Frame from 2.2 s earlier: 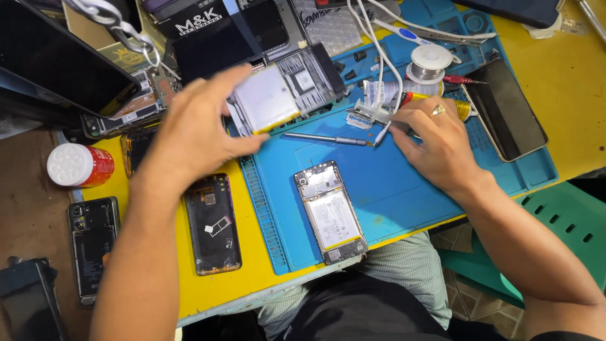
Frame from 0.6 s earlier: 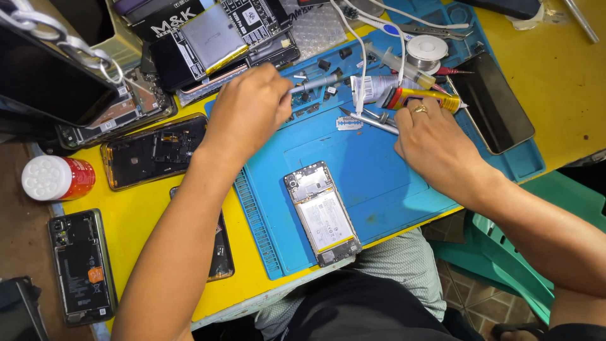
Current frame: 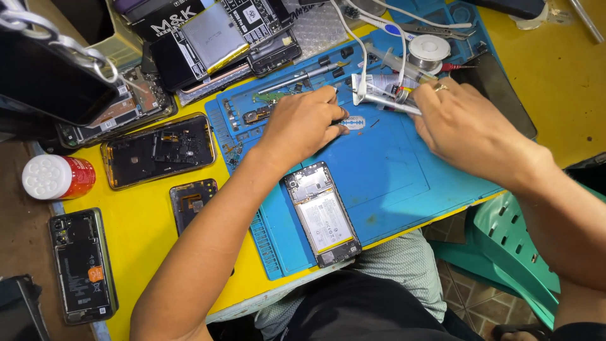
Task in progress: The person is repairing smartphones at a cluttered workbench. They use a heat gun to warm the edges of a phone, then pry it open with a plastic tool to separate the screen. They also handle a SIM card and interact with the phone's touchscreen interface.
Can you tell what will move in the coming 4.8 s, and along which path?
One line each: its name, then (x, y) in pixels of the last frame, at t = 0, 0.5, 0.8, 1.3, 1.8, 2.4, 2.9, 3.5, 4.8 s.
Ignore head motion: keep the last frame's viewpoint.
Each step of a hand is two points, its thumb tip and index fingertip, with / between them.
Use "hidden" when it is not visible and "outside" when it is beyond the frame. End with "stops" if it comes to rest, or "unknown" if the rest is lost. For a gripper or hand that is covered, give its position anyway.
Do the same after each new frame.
double-edge razor blade: (352, 123) (307, 94) (303, 97) stops
bunch of metal tweezers and pry tools: (396, 104) (351, 62) (348, 68) (292, 90) stops
small black cap: hidden (446, 164) (446, 164) (422, 162) (370, 124) (326, 95) stops
black cased smartphone with timer app: (49, 76) (49, 76) (49, 76) (49, 76) (49, 76) (9, 55) outside (179, 115) (193, 129)
left hand: (344, 132)/(342, 120) (305, 108)/(295, 96) (304, 110)/(294, 99) (310, 317)/(328, 325) (228, 243)/(240, 239) (34, 28)/outside (42, 43)/outside (138, 103)/(82, 74) (125, 135)/(136, 117)
right hand: (416, 117)/(434, 118) (384, 55)/(379, 59) (362, 72)/(355, 48) (430, 166)/(416, 159) (373, 127)/(367, 118) (335, 96)/(333, 87) (321, 90)/(317, 82) (212, 177)/(176, 103) (215, 158)/(181, 128)

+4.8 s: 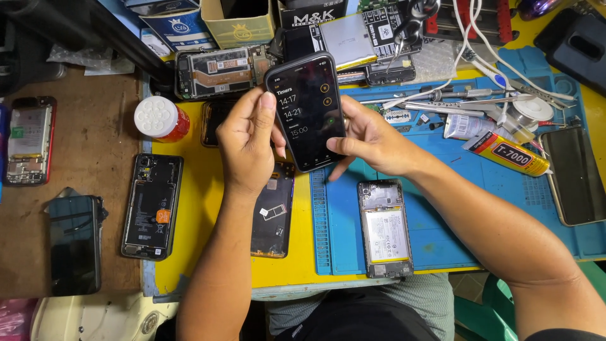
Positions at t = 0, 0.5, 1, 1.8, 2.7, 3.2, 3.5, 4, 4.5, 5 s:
black cased smartphone with timer app: (307, 113) (309, 114) (318, 122) (320, 121) (323, 119) (322, 117) (325, 119) (317, 117) (306, 113) (305, 113)
left hand: (269, 100)/(278, 88) (270, 102)/(279, 89) (284, 106)/(292, 93) (285, 107)/(293, 94) (286, 109)/(297, 98) (284, 108)/(296, 97) (289, 111)/(299, 98) (279, 108)/(290, 97) (267, 104)/(276, 92) (267, 104)/(277, 93)
right hand: (329, 144)/(309, 109) (335, 125)/(321, 105) (344, 107)/(333, 83) (346, 100)/(333, 77) (347, 94)/(333, 72) (351, 94)/(334, 67) (324, 110)/(336, 77) (348, 94)/(333, 72) (334, 120)/(319, 81) (333, 126)/(318, 89)

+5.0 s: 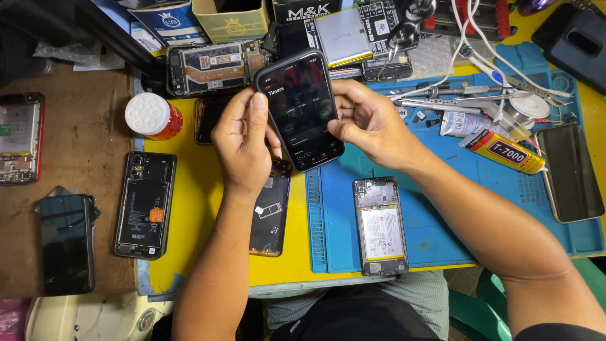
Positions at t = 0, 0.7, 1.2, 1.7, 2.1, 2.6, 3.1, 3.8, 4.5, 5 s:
black cased smartphone with timer app: (300, 111) (317, 123) (315, 123) (312, 121) (312, 121) (314, 121) (319, 124) stops
left hand: (260, 102)/(271, 90) (282, 107)/(292, 94) (278, 106)/(288, 94) (277, 105)/(287, 93) (276, 105)/(286, 93) (279, 106)/(289, 93) (284, 108)/(293, 96) (282, 107)/(292, 95) (285, 109)/(295, 101) (285, 109)/(297, 101)
right hand: (328, 124)/(313, 86) (323, 106)/(326, 94) (322, 122)/(327, 97) (326, 133)/(320, 88) (328, 121)/(320, 88) (324, 115)/(322, 91) (328, 89)/(325, 95) (326, 85)/(324, 96) (329, 99)/(329, 98) (342, 81)/(337, 104)

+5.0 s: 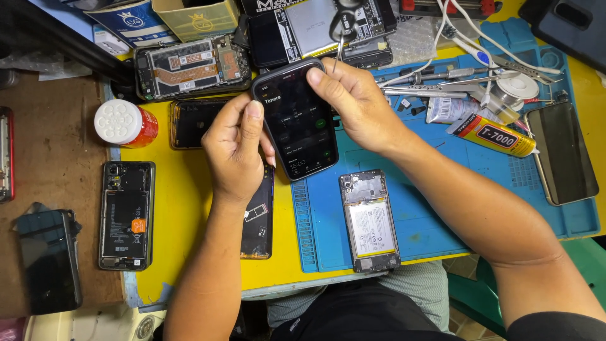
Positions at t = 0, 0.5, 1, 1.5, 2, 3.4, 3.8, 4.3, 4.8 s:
black cased smartphone with timer app: (295, 119) (295, 119) (296, 119) (295, 119) (294, 119) (286, 115) (286, 115) (282, 112) (137, 30)
left hand: (255, 107)/(269, 98) (254, 107)/(268, 99) (256, 108)/(268, 98) (253, 106)/(268, 99) (254, 108)/(268, 99) (243, 105)/(256, 93) (244, 105)/(256, 93) (241, 103)/(251, 92) (55, 20)/outside
right hand: (312, 73)/(311, 98) (302, 98)/(301, 92) (310, 78)/(309, 97) (301, 109)/(298, 92) (304, 100)/(303, 94) (318, 118)/(294, 89) (322, 118)/(293, 89) (322, 113)/(298, 79) (332, 72)/(321, 48)

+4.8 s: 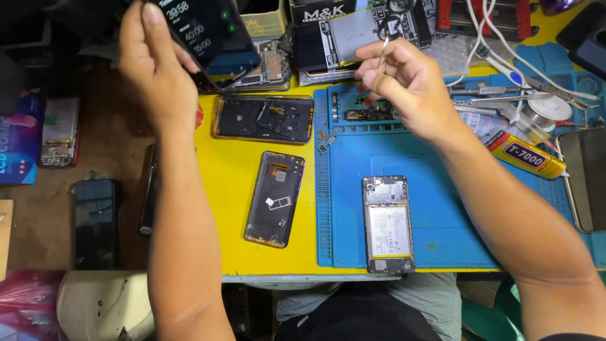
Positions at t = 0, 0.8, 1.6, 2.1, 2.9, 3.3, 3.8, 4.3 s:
black cased smartphone with timer app: (206, 28) (207, 22) (206, 16) (205, 14) (204, 13) (207, 14) (206, 8) (230, 37)
left hand: (149, 16)/outside (158, 7)/outside (206, 15)/(176, 9) (219, 12)/(176, 13) (229, 18)/(186, 15) (198, 28)/(186, 12) (220, 13)/(186, 12) (216, 58)/(174, 37)
right hand: (368, 77)/(359, 55) (360, 84)/(354, 76) (359, 87)/(353, 80) (357, 89)/(351, 83) (357, 92)/(351, 84) (360, 90)/(352, 84) (366, 86)/(359, 81) (379, 101)/(371, 95)

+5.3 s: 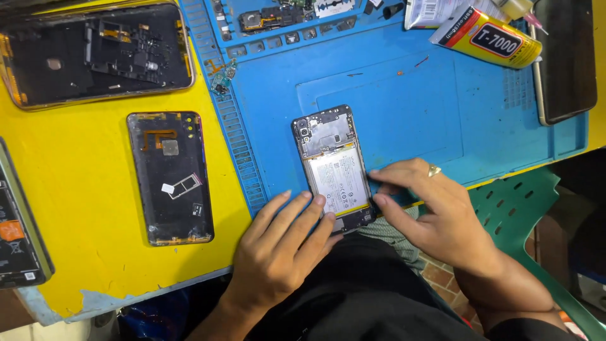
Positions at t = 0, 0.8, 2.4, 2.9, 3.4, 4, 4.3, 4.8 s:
backless smartphone with white battery: (334, 170) (332, 174) (289, 148) (296, 132) (290, 128) (282, 122) (279, 114) (286, 117)
left hand: (340, 230)/(331, 218) (338, 201)/(318, 97) (325, 172)/(255, 39) (334, 151)/(289, 37) (334, 165)/(263, 10) (335, 159)/outside (338, 157)/(245, 4) (340, 150)/(236, 5)
right hand: (376, 196)/(373, 176) (346, 195)/(311, 144) unknown

